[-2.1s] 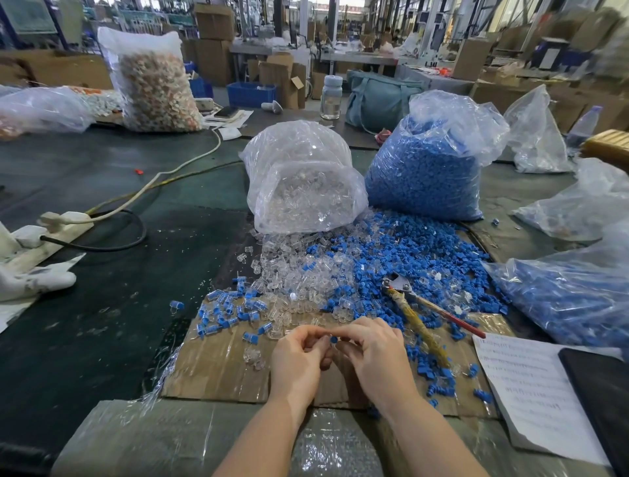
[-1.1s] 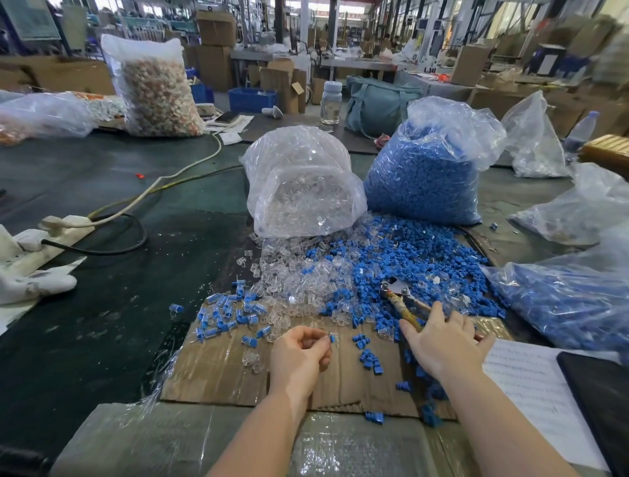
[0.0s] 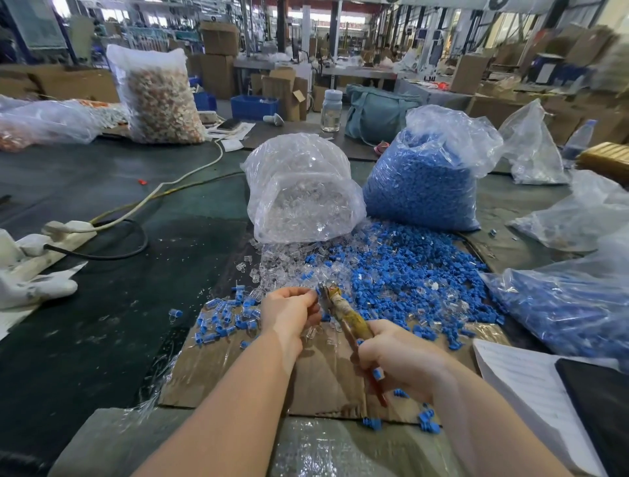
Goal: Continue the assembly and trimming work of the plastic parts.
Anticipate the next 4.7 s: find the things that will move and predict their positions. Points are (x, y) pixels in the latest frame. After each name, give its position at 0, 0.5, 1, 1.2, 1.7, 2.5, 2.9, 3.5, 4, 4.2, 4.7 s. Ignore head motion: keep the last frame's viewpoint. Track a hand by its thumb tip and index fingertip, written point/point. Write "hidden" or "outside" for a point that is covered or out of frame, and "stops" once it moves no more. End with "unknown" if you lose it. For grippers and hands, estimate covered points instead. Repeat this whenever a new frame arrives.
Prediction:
cutting pliers with yellow and red handles: (352, 324) (352, 325) (350, 329) (351, 329) (353, 324) (401, 316) stops
left hand: (314, 297)/(314, 294) (312, 292)/(312, 289) (312, 297)/(315, 294) (313, 299)/(315, 296) (304, 296)/(305, 293) (261, 304)/(254, 283) (335, 339)/(339, 319) (334, 340)/(338, 322) (328, 340)/(334, 329) (327, 339)/(333, 329) (325, 328)/(332, 326)
right hand: (361, 360)/(353, 348) (363, 364)/(348, 348) (362, 369)/(346, 354) (359, 362)/(345, 355) (362, 371)/(341, 345) (394, 329)/(424, 303) (390, 325)/(412, 298) (376, 329)/(372, 333) (364, 342)/(358, 340) (362, 332)/(353, 333) (346, 332)/(345, 336)

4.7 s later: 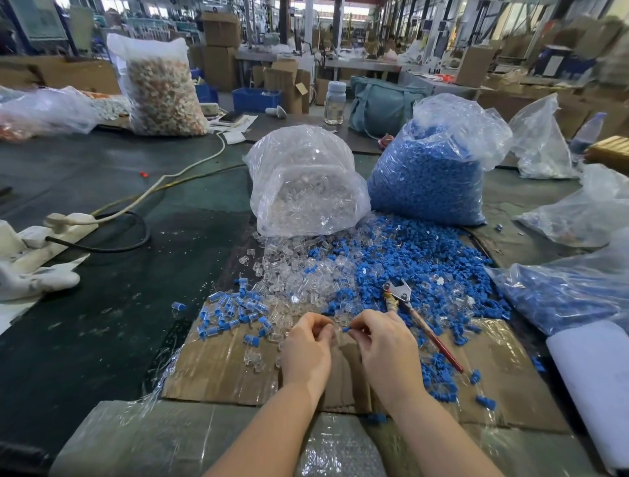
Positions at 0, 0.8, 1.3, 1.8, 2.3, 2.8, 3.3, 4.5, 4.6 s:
cutting pliers with yellow and red handles: (409, 311) (409, 311) (409, 311) (409, 311) (409, 311) (409, 311) (409, 311) (401, 305) (401, 299)
small blue and clear plastic part: (346, 329) (343, 332) (345, 333) (343, 332) (342, 335) (345, 335) (345, 332) (336, 320) (334, 317)
left hand: (329, 322)/(336, 321) (334, 327)/(340, 324) (341, 329)/(350, 325) (334, 327)/(343, 326) (335, 331)/(346, 329) (335, 332)/(343, 330) (340, 332)/(344, 330) (331, 321)/(333, 318) (330, 318)/(332, 315)
right hand: (350, 326)/(350, 330) (346, 330)/(345, 329) (347, 327)/(344, 327) (344, 333)/(337, 323) (342, 336)/(336, 331) (345, 334)/(351, 338) (344, 330)/(346, 335) (401, 321)/(422, 309) (399, 314)/(412, 316)

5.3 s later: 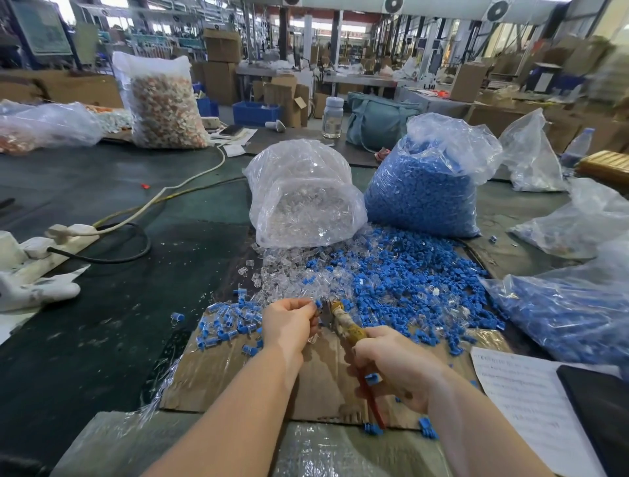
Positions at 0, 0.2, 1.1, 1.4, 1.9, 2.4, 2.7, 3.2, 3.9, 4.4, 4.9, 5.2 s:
cutting pliers with yellow and red handles: (352, 334) (350, 335) (347, 335) (348, 336) (397, 318) (396, 323) (406, 322) stops
left hand: (311, 306)/(313, 303) (309, 308)/(313, 305) (308, 306)/(312, 304) (307, 308)/(312, 304) (253, 307)/(244, 295) (280, 311)/(282, 296) (328, 340)/(334, 328) (334, 350)/(340, 341) (340, 349)/(339, 333) (336, 344)/(337, 339) (328, 336)/(332, 328) (334, 328)/(335, 325)
right hand: (356, 365)/(347, 356) (356, 365)/(344, 355) (354, 367)/(343, 365) (353, 367)/(348, 363) (383, 331)/(408, 315) (385, 333)/(416, 307) (378, 332)/(388, 306) (362, 340)/(354, 338) (345, 337)/(335, 333) (360, 342)/(352, 343) (353, 330)/(345, 327) (350, 329)/(345, 330)

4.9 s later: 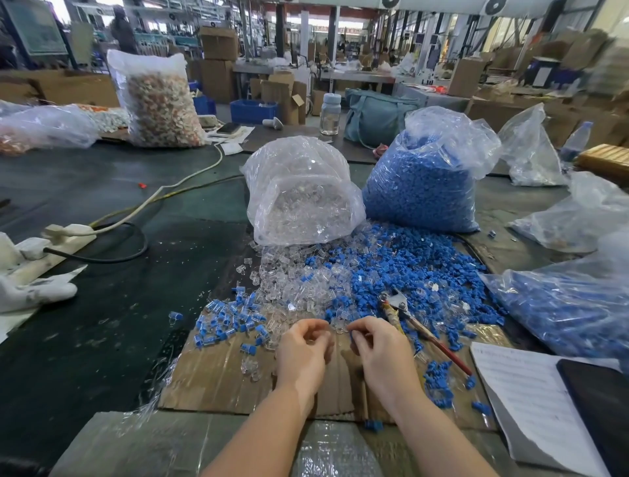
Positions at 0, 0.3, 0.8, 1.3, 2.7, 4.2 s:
cutting pliers with yellow and red handles: (407, 321) (407, 321) (407, 321) (407, 321) (407, 321) (390, 308)
small blue and clear plastic part: (351, 335) (343, 331) (343, 326) (342, 329) (344, 329) (332, 317)
left hand: (326, 333)/(331, 325) (332, 325)/(333, 322) (335, 327)/(335, 325) (335, 332)/(338, 329) (339, 329)/(343, 323) (327, 318)/(329, 312)
right hand: (352, 326)/(344, 324) (349, 326)/(343, 327) (349, 320)/(349, 327) (343, 323)/(346, 331) (342, 330)/(336, 320) (391, 322)/(405, 327)

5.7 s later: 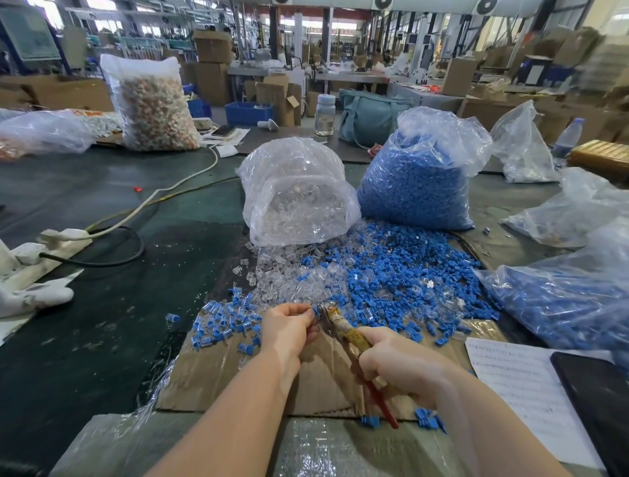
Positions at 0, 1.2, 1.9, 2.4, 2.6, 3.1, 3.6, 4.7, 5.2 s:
cutting pliers with yellow and red handles: (351, 339) (374, 316) (395, 323) (408, 324) stops
small blue and clear plastic part: hidden hidden hidden hidden hidden (354, 337) hidden (352, 342) (339, 341)
left hand: (310, 313)/(313, 308) (267, 310)/(266, 299) (292, 317)/(294, 302) (324, 334)/(327, 320) (311, 328)/(309, 308) (332, 333)/(338, 321) (352, 334)/(366, 324) (338, 340)/(342, 340) (330, 341)/(334, 339)
right hand: (367, 373)/(344, 358) (368, 336)/(382, 300) (382, 329)/(409, 302) (357, 353)/(345, 339) (352, 349)/(343, 343) (354, 337)/(349, 327) (367, 336)/(362, 333) (355, 339)/(353, 340) (342, 341)/(342, 343)

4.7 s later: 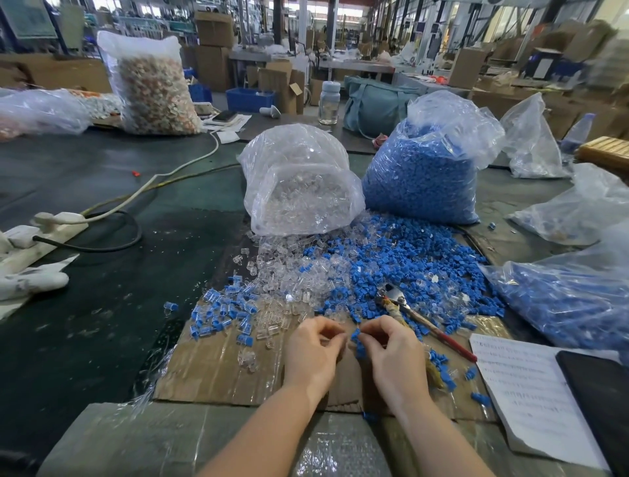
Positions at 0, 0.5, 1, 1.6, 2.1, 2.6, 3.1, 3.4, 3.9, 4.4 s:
small blue and clear plastic part: (355, 335) (342, 334) (339, 339) (338, 340) (342, 348) stops
left hand: (340, 333)/(344, 333) (333, 333)/(336, 332) (334, 342)/(340, 339) (329, 335)/(338, 326) (335, 343)/(344, 335) (335, 343)/(341, 339) (337, 344)/(344, 343) stops
right hand: (359, 332)/(356, 333) (345, 334)/(345, 336) (340, 335)/(339, 340) (363, 342)/(353, 332) (362, 351)/(355, 345) (352, 354)/(351, 343) (347, 360)/(342, 342) (344, 360)/(344, 346) (348, 363)/(344, 346) (349, 362)/(346, 348)

